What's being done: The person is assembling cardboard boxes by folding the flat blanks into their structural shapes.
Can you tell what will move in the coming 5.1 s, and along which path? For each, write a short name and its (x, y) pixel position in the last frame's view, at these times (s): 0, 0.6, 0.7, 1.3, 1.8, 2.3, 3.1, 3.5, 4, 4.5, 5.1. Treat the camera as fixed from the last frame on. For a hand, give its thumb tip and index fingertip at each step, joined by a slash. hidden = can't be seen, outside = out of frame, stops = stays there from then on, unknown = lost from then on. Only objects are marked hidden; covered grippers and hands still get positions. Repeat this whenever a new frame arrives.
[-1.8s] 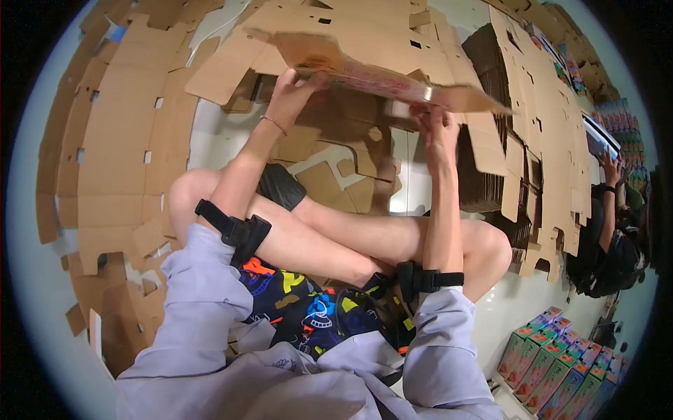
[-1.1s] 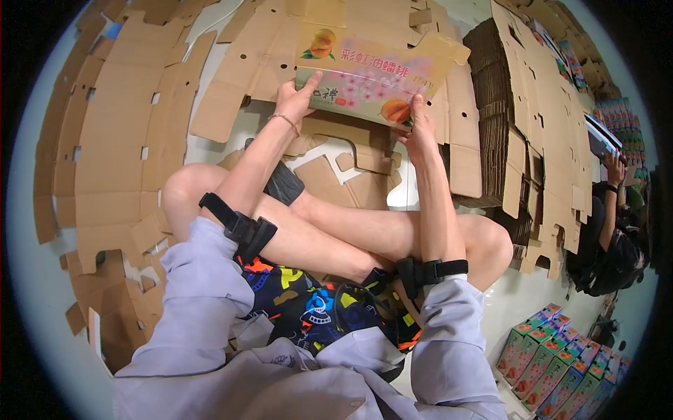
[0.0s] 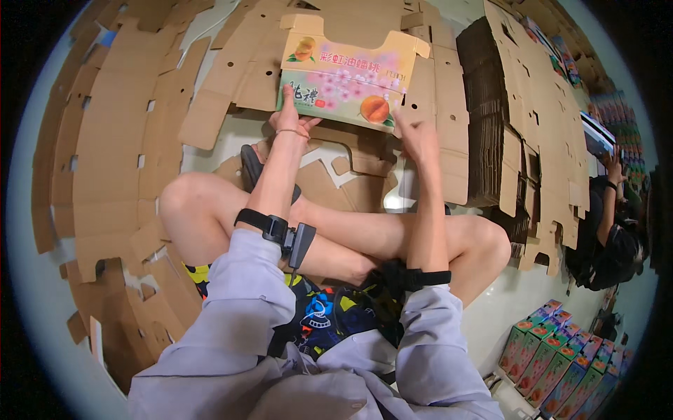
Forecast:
peach-printed cardboard box blank: (347, 50) (359, 47) (359, 47) (363, 51) (360, 53) (360, 49) (364, 48) (359, 48) (350, 50) (336, 36) (341, 40)
left hand: (286, 82)/(301, 96) (297, 76)/(308, 89) (298, 76)/(309, 88) (310, 84)/(314, 82) (306, 87)/(306, 85) (306, 80)/(319, 82) (336, 93)/(339, 96) (334, 94)/(331, 91) (361, 104)/(365, 115) (305, 78)/(306, 76) (309, 87)/(306, 86)
right hand: (392, 116)/(401, 140) (414, 100)/(396, 99) (413, 100)/(398, 100) (415, 106)/(398, 105) (405, 104)/(397, 105) (409, 102)/(395, 103) (412, 103)/(401, 105) (403, 107)/(388, 109) (403, 105)/(393, 107) (357, 108)/(353, 112) (435, 101)/(442, 93)

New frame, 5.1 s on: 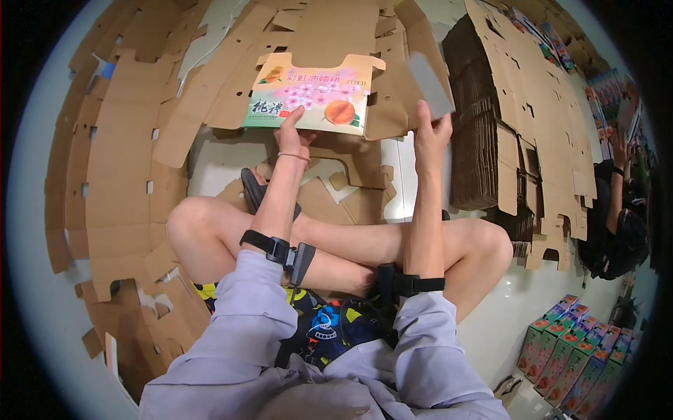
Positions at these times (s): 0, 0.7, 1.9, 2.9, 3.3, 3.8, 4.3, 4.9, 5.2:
peach-printed cardboard box blank: (324, 58) (317, 62) (327, 61) (352, 52) (353, 53) (360, 57) (362, 59) (356, 60) (347, 61)
left hand: (300, 107)/(298, 106) (305, 113)/(304, 115) (322, 111)/(325, 114) (236, 105)/(236, 113) (277, 119)/(275, 95) (313, 119)/(288, 99) (310, 126)/(284, 100) (309, 126)/(283, 101) (300, 124)/(253, 112)
right hand: (421, 107)/(428, 97) (370, 136)/(376, 107) (396, 115)/(393, 115) (431, 115)/(428, 113) (427, 115)/(425, 115) (423, 117)/(421, 120) (444, 121)/(424, 121) (431, 117)/(427, 122) (418, 115)/(422, 121)

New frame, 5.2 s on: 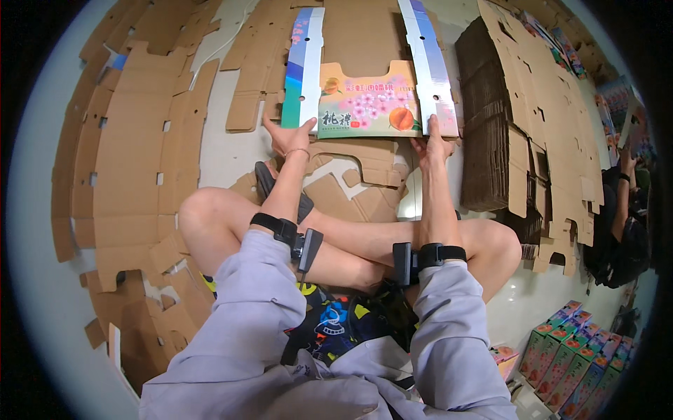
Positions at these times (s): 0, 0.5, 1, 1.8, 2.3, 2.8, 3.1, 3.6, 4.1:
peach-printed cardboard box blank: (364, 60) (358, 60) (361, 57) (356, 66) (362, 58) (364, 62) (364, 74) (363, 84) (366, 88)
left hand: (315, 120)/(269, 107) (296, 107)/(286, 106) (293, 109)/(289, 108) (307, 118)/(299, 113) (307, 105)/(290, 77) (262, 75)/(289, 81) (281, 85)/(297, 86) (300, 102)/(313, 89) (320, 120)/(308, 97)
right hand: (433, 116)/(436, 122) (425, 117)/(426, 117) (426, 111)/(424, 111) (404, 127)/(412, 121) (411, 120)/(427, 103) (467, 111)/(439, 120) (451, 114)/(436, 111) (433, 125)/(419, 119) (423, 134)/(426, 107)

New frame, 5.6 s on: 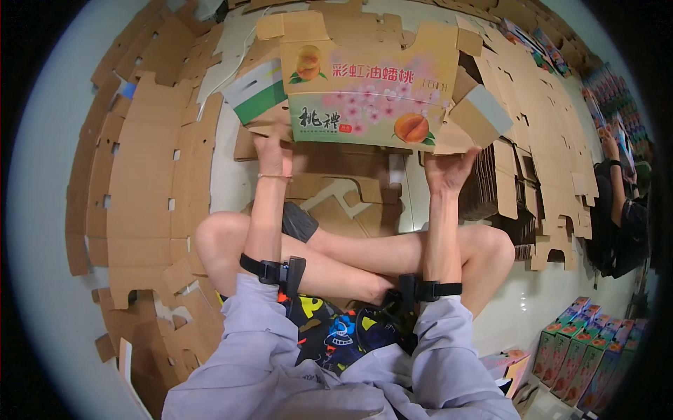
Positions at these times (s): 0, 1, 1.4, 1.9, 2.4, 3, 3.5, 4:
peach-printed cardboard box blank: (366, 84) (357, 112) (356, 113) (351, 115) (383, 42) (553, 79) (549, 113) (539, 124)
left hand: (258, 120)/(266, 106) (298, 134)/(311, 131) (285, 124)/(298, 121) (305, 132)/(315, 133) (322, 134)/(339, 132) (354, 162)/(352, 138) (323, 176)/(304, 150) (326, 183)/(311, 149)
right hand: (476, 148)/(461, 122) (427, 149)/(416, 142) (447, 144)/(428, 130) (387, 204)/(380, 192) (421, 162)/(422, 158) (582, 180)/(577, 182) (570, 187)/(575, 197) (377, 182)/(391, 157)

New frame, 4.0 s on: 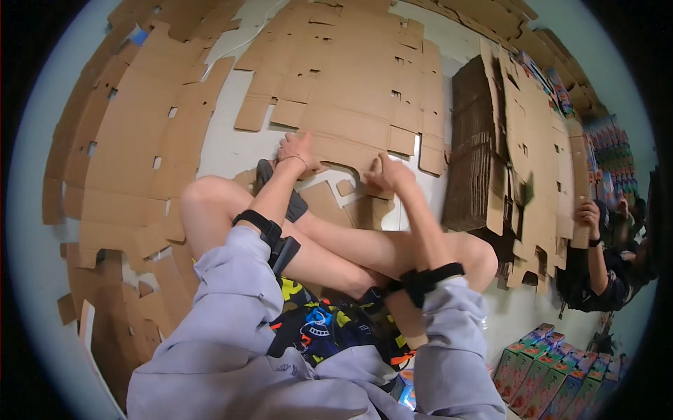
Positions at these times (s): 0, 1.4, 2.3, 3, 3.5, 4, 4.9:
peach-printed cardboard box blank: (352, 82) (364, 56) (364, 85) (359, 84) (356, 93) stops
left hand: (315, 168)/(306, 132) (248, 99)/(281, 86) (280, 115)/(285, 114) (275, 104)/(293, 100) (298, 107)/(305, 106) (306, 116)/(304, 100) (305, 116)/(287, 100)
right hand: (367, 176)/(385, 154) (476, 148)/(470, 128) (449, 148)/(439, 162) (428, 141)/(411, 131) (406, 136)/(396, 136) (391, 145)/(396, 134) (393, 144)/(393, 131)

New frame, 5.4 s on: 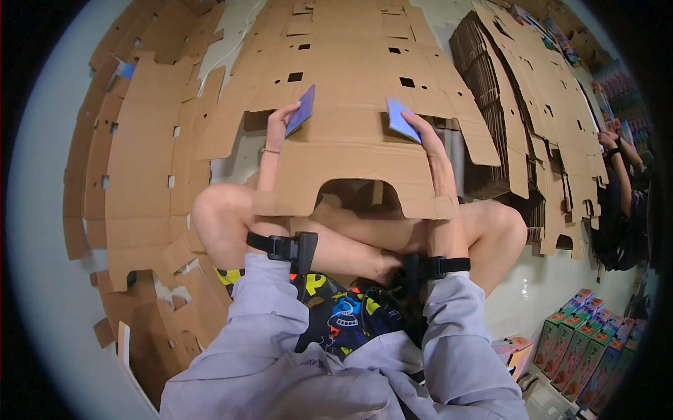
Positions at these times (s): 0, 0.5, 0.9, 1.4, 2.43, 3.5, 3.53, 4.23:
peach-printed cardboard box blank: (350, 78) (351, 72) (349, 74) (349, 75) (349, 93) (344, 82) (344, 82) (355, 81)
left hand: (290, 104)/(300, 101) (306, 110)/(306, 101) (291, 108)/(297, 105) (268, 108)/(278, 99) (227, 116)/(226, 114) (274, 119)/(279, 91) (276, 120)/(281, 92) (325, 110)/(295, 96)
right hand: (400, 115)/(394, 110) (432, 116)/(424, 109) (489, 119)/(472, 106) (462, 125)/(455, 121) (471, 119)/(478, 118) (438, 131)/(433, 104) (436, 133)/(429, 104) (405, 118)/(431, 106)

